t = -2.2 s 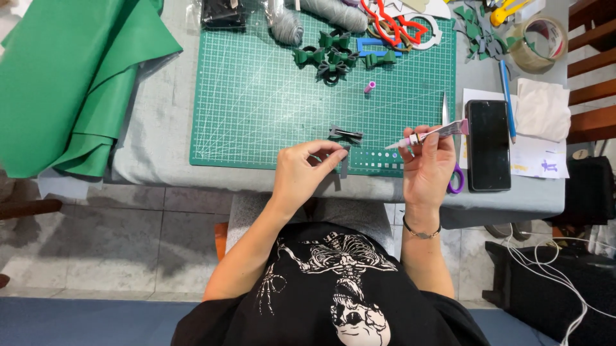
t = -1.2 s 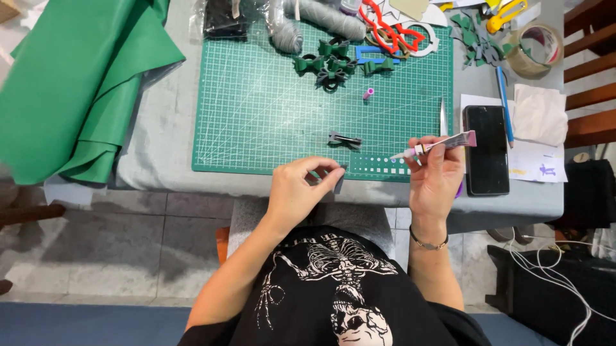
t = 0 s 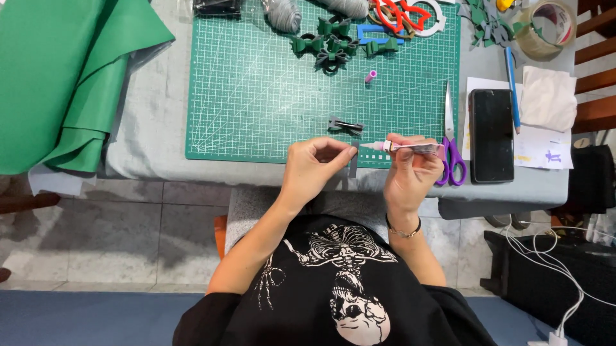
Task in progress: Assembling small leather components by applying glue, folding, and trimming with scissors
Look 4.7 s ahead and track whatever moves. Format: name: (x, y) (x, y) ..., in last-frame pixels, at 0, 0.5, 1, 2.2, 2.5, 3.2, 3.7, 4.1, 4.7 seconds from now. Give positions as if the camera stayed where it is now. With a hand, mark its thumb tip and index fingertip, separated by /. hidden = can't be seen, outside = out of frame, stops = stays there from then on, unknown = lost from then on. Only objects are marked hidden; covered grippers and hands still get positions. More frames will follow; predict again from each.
pink and white glue tube: (406, 146) (403, 148) (403, 152) (401, 155) (408, 148) (402, 117) stops
gray leather strip: (353, 162) (354, 165) (356, 166) (356, 168) (354, 167) (331, 144) (341, 146) (339, 145) (307, 139)
green and gray leather bow with clip: (346, 127) (346, 127) (346, 127) (346, 127) (346, 127) (346, 126) (350, 132) (351, 134) (358, 125)
left hand: (354, 151)/(352, 148) (356, 154)/(354, 151) (358, 157)/(356, 153) (357, 158)/(355, 155) (354, 156)/(353, 151) (329, 136)/(328, 133) (339, 134)/(340, 130) (338, 135)/(338, 130) (309, 127)/(309, 128)
right hand: (407, 147)/(405, 147) (402, 149)/(402, 150) (401, 152)/(401, 152) (397, 158)/(402, 155) (402, 142)/(405, 145) (353, 136)/(356, 120) (351, 137)/(352, 126) (357, 140)/(356, 127) (368, 134)/(367, 126)

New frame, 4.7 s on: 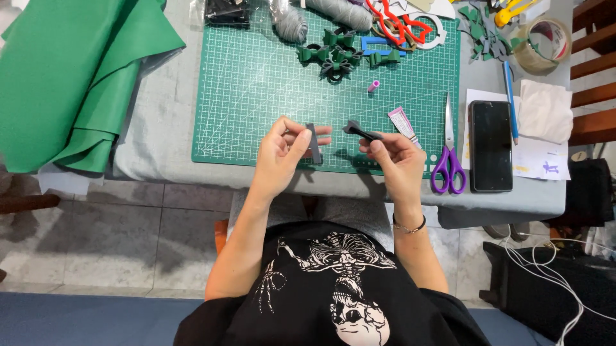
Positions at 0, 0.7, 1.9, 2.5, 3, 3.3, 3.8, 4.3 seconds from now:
gray leather strip: (314, 144) (334, 141) (370, 148) hidden hidden hidden hidden hidden
green and gray leather bow with clip: (363, 133) (374, 129) (376, 138) (373, 143) (370, 144) (369, 144) (367, 145) (365, 151)
left hand: (316, 133)/(315, 134) (331, 141)/(328, 143) (370, 152)/(366, 148) (366, 153)/(362, 150) (365, 153)/(362, 149) (366, 154)/(361, 149) (364, 155)/(358, 143) (369, 155)/(365, 145)
right hand: (372, 141)/(371, 134) (384, 137)/(382, 134) (383, 151)/(385, 147) (379, 153)/(383, 149) (376, 153)/(379, 148) (375, 154)/(379, 148) (375, 156)/(381, 146) (368, 163)/(378, 148)

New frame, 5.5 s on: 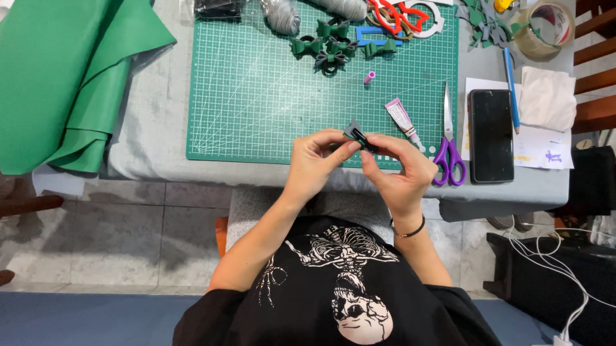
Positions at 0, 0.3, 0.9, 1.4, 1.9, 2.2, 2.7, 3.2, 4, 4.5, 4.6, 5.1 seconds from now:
left hand: (358, 144)/(357, 139) (359, 144)/(357, 139) (357, 146)/(353, 143) (368, 150)/(364, 139) (359, 150)/(351, 152) (362, 153)/(356, 151) (364, 148)/(361, 138) (357, 143)/(351, 141) (364, 145)/(361, 137) (361, 141)/(360, 131) (360, 141)/(360, 133) (360, 142)/(359, 136)
right hand: (357, 149)/(371, 140) (356, 148)/(366, 142) (363, 154)/(374, 142) (372, 152)/(369, 143) (375, 151)/(371, 143) (374, 151)/(368, 147) (375, 149)/(377, 135) (360, 143)/(359, 141) (368, 139)/(373, 137) (366, 140)/(366, 139) (367, 141)/(367, 139) (378, 148)/(380, 141)

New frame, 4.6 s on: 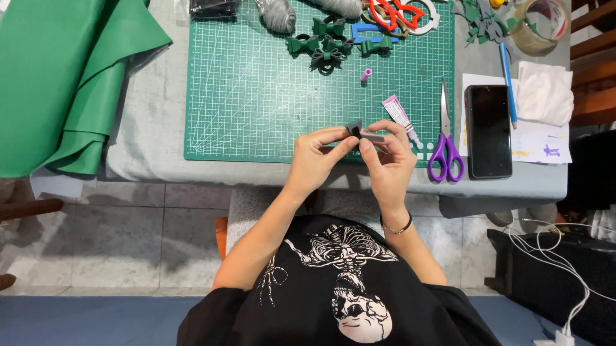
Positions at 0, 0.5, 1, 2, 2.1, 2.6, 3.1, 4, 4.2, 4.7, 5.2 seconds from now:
gray leather strip: (372, 137) (371, 138) (369, 130) (365, 123) (366, 125) (370, 130) (372, 133) (371, 131) hidden hidden hidden
green and gray leather bow with clip: (355, 133) (354, 138) (354, 134) (350, 130) (351, 131) (355, 135) (356, 136) (357, 138) (357, 138) (342, 133) (346, 138)
purple-handled scissors: (445, 136) (445, 136) (449, 137) (374, 180) (373, 176) (368, 160) (369, 161) (370, 163) (372, 162) (454, 129) (450, 128)
left hand: (357, 139)/(357, 131) (357, 140)/(355, 134) (354, 137)/(351, 141) (361, 129)/(356, 126) (359, 129)/(355, 126) (355, 137)/(350, 133) (357, 140)/(353, 135) (357, 141)/(353, 136) (359, 141)/(354, 135) (343, 136)/(344, 139) (351, 137)/(349, 132)
right hand: (364, 138)/(364, 137) (375, 145)/(376, 139) (452, 168)/(452, 152) (358, 210)/(362, 198) (354, 207)/(360, 193) (349, 193)/(359, 183) (350, 195)/(360, 185) (351, 193)/(364, 191) (354, 192)/(369, 193) (460, 160)/(458, 133) (354, 136)/(357, 129)

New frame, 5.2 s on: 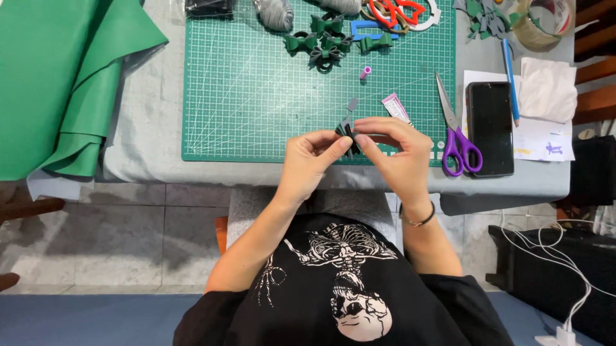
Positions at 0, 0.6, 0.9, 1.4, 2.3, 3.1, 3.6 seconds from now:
left hand: (352, 138)/(350, 133) (361, 143)/(356, 134) (361, 145)/(357, 135) (358, 148)/(356, 140) (358, 150)/(352, 142) (356, 151)/(352, 145) (346, 141)/(345, 140)
right hand: (355, 137)/(358, 129) (361, 134)/(362, 137) (364, 135)/(364, 137) (366, 140)/(365, 142) (356, 156)/(367, 143) (361, 152)/(359, 148) (400, 120)/(410, 113)

